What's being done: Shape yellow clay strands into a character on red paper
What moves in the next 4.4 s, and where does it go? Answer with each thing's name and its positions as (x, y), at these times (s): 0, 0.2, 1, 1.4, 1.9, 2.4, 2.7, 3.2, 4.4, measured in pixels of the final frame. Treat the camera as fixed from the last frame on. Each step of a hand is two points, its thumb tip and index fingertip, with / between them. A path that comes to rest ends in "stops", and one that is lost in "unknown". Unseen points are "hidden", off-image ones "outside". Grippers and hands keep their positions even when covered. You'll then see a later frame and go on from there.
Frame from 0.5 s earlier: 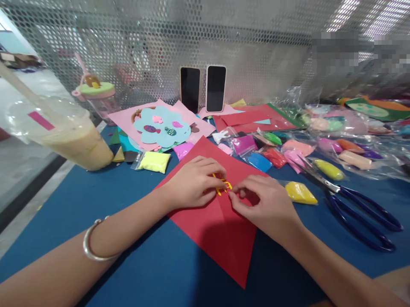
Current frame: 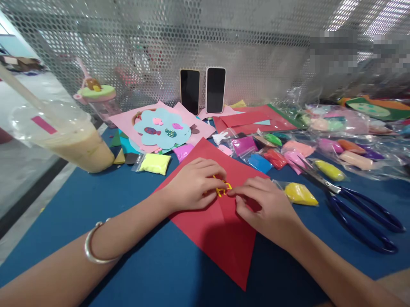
small plastic bag of golden yellow clay: (299, 194) (299, 194) (299, 194) (299, 194) (295, 191) (258, 181) (259, 185) (258, 190) (264, 194)
left hand: (217, 188)/(228, 192) (217, 190)/(224, 196) (216, 193)/(225, 198) (219, 191)/(226, 197) (223, 191)/(234, 197) (237, 178)/(245, 175) (237, 186)/(242, 179) (240, 188)/(244, 186) (238, 188)/(248, 189)
right hand: (240, 197)/(230, 197) (239, 198)/(229, 197) (243, 197)/(233, 199) (282, 187)/(269, 183) (283, 197)/(277, 182) (250, 185)/(245, 171) (250, 190)/(247, 175) (251, 192)/(247, 183) (257, 196)/(251, 182)

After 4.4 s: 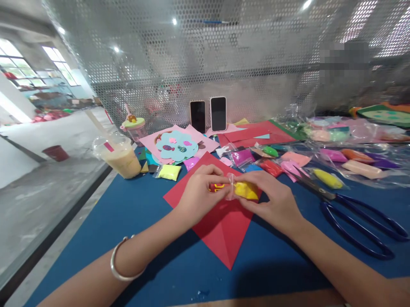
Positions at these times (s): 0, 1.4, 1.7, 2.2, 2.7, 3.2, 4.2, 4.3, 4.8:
small plastic bag of golden yellow clay: (245, 191) (271, 183) (289, 193) (291, 196) (291, 198) (291, 199) stops
yellow clay strand: hidden (215, 164) (264, 241) (261, 257) (265, 234) (267, 237) hidden hidden hidden
left hand: (227, 187)/(234, 187) (214, 168)/(217, 168) (257, 237)/(263, 236) (266, 287)/(262, 251) (275, 270)/(264, 235) (286, 271)/(266, 233) outside/(273, 242) outside/(272, 237) (326, 292)/(270, 230)
right hand: (242, 193)/(235, 181) (267, 186)/(263, 175) (284, 195)/(276, 186) (287, 197)/(277, 188) (287, 199)/(277, 190) (289, 201)/(277, 192) stops

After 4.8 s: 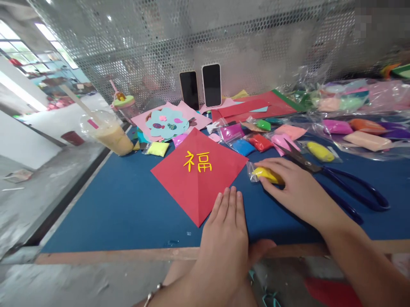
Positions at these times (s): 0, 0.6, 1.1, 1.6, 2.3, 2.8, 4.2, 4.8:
yellow clay strand: hidden (226, 202) (225, 211) (228, 206) (233, 201) (235, 201) (227, 208) (208, 171)
left hand: (274, 248)/(240, 200) (274, 268)/(246, 212) (260, 267)/(240, 217) (261, 266)/(242, 216) (263, 260)/(245, 209) (260, 247)/(247, 205) (221, 206)/(223, 209) (201, 170)/(203, 173)
right hand: (264, 176)/(254, 167) (264, 176)/(254, 167) (262, 176)/(254, 167) (261, 175)/(253, 167) (261, 176)/(253, 167) (260, 176)/(253, 168) (235, 205)/(233, 210) (213, 173)/(212, 171)

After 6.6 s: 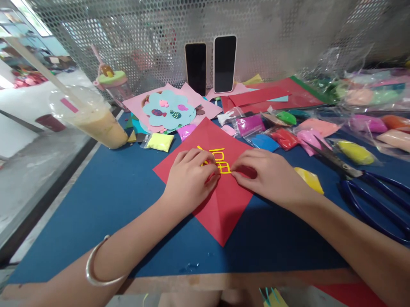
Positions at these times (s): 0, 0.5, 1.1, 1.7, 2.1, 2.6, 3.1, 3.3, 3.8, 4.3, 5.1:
left hand: (216, 173)/(215, 176) (228, 176)/(227, 176) (227, 176)/(226, 175) (230, 171)/(229, 171) (230, 169)/(229, 171) (228, 170)/(229, 170) (228, 171)/(229, 171) (229, 171)/(229, 172) (231, 170)/(231, 170) (232, 170)/(229, 171) (227, 171)/(227, 173)
right hand: (237, 171)/(233, 173) (237, 172)/(233, 172) (240, 169)/(239, 171) (242, 172)/(239, 175) (242, 172)/(238, 174) (237, 172)/(237, 173) (240, 174)/(238, 173) (237, 173)/(237, 173) (251, 168)/(250, 170) (254, 169)/(251, 169) (248, 182)/(240, 183)

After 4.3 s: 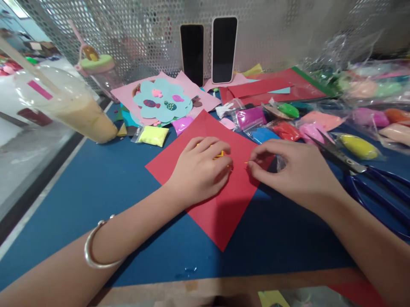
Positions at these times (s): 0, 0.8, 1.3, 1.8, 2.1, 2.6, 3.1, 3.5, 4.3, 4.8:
yellow clay strand: (231, 170) (230, 170) (228, 170) (227, 170) (228, 169) (227, 170) (223, 170) (219, 170) stops
left hand: (232, 166)/(229, 167) (226, 167)/(226, 170) (226, 167)/(225, 170) (226, 169)/(226, 171) (226, 168)/(226, 170) (229, 168)/(230, 167) (230, 172)/(232, 169) (223, 167)/(227, 164) (223, 167)/(228, 163) (204, 169)/(213, 166)
right hand: (255, 165)/(253, 165) (249, 179)/(241, 180) (247, 178)/(240, 179) (246, 176)/(238, 175) (248, 177)/(238, 177) (250, 171)/(242, 171) (258, 154)/(254, 153) (256, 161)/(252, 159) (250, 180)/(238, 179) (250, 181)/(232, 174)

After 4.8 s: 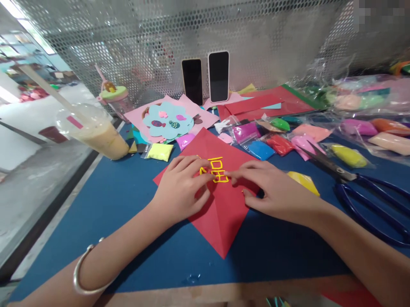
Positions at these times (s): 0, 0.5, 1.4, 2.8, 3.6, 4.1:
small plastic bag of golden yellow clay: (304, 182) (304, 182) (304, 182) (304, 182) (304, 182) (289, 182)
left hand: (205, 181)/(213, 178) (249, 225)/(253, 213) (290, 292)/(276, 281) (207, 164)/(215, 165) (206, 163)/(214, 159) (223, 171)/(233, 171)
right hand: (247, 191)/(231, 185) (242, 210)/(248, 198) (275, 265)/(276, 232) (305, 187)/(301, 194) (312, 187)/(305, 195) (274, 190)/(271, 168)

